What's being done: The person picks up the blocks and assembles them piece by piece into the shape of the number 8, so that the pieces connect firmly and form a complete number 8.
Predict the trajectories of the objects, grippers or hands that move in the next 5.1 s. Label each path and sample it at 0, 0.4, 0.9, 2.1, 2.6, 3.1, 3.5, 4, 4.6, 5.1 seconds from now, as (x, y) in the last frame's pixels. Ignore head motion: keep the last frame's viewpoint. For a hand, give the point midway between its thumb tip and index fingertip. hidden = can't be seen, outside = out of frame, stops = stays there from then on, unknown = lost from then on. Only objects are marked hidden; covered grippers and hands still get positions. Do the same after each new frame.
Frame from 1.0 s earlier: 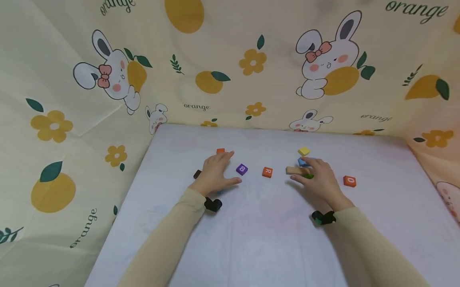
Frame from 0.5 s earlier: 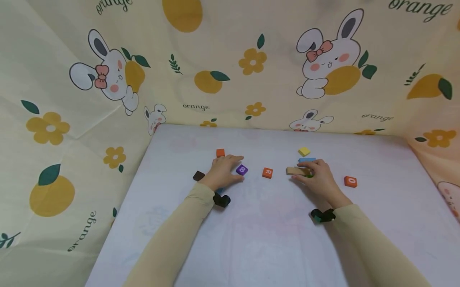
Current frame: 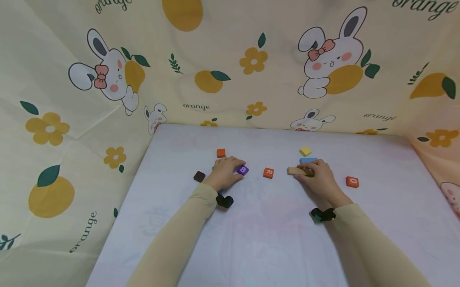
purple block marked 8: (243, 170) (242, 172) (242, 179) (244, 183) (247, 181) stops
long natural wood block: (298, 171) (297, 171) (282, 175) (266, 189) stops
left hand: (249, 169) (247, 172) (247, 179) (249, 182) (251, 181) (253, 181) (235, 170) (222, 170) stops
right hand: (300, 172) (300, 171) (284, 175) (270, 190) stops

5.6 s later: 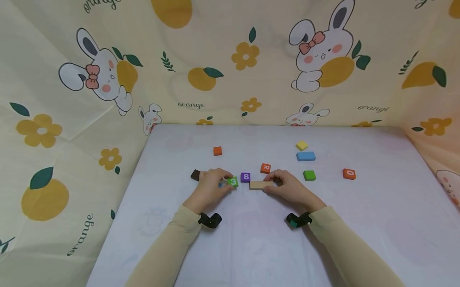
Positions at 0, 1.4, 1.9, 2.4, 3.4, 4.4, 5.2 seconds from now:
green block marked 3: (232, 182) (244, 192) stops
left hand: (238, 182) (248, 192) stops
right hand: (269, 185) (268, 185) (268, 185) (269, 186) (268, 185) (274, 172) (271, 169)

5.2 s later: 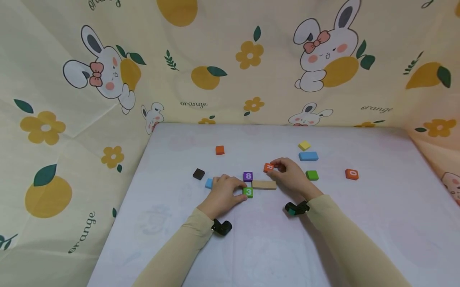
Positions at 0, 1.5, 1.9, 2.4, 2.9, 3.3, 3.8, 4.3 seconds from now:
orange block marked R: (269, 167) (278, 176) stops
right hand: (274, 169) (283, 177) (283, 176) (304, 170) (319, 172) (317, 175) (317, 177) (314, 180)

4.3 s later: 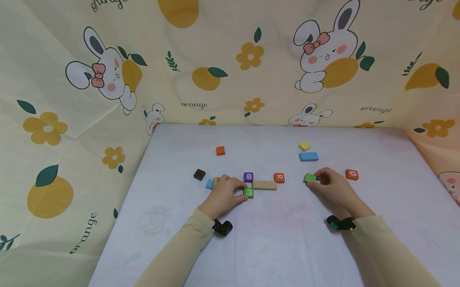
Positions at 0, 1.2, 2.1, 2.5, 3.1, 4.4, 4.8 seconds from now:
plain green block: (310, 179) (281, 194) stops
dark brown block: (199, 175) (199, 175) (199, 175) (199, 174) (199, 174) (201, 172) (204, 163)
left hand: (252, 193) (252, 193) (236, 184) (217, 182) (205, 175) (206, 173) (210, 165)
right hand: (314, 180) (286, 195) unknown

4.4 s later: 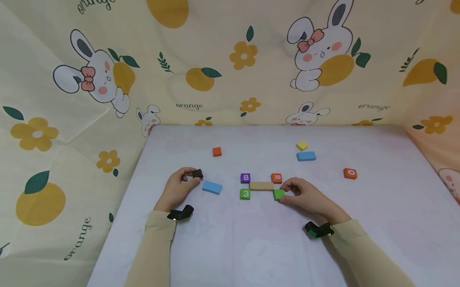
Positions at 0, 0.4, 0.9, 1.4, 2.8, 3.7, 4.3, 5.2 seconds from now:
dark brown block: (197, 174) (200, 165) (238, 163) (243, 166) (247, 168) stops
left hand: (202, 175) (206, 167) (243, 164) (246, 165) stops

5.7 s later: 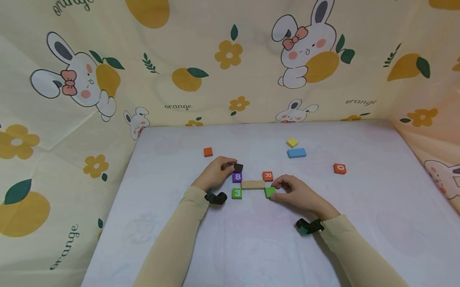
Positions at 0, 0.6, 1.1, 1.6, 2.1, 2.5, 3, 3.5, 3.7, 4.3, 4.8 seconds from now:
orange block marked 0: (339, 168) (339, 168) (339, 168) (338, 169) (337, 167) (306, 162) (269, 161) (266, 162) (265, 163) stops
right hand: (276, 192) (328, 164) (344, 166) (342, 169) (340, 168) (310, 162) (275, 161) (270, 162) stops

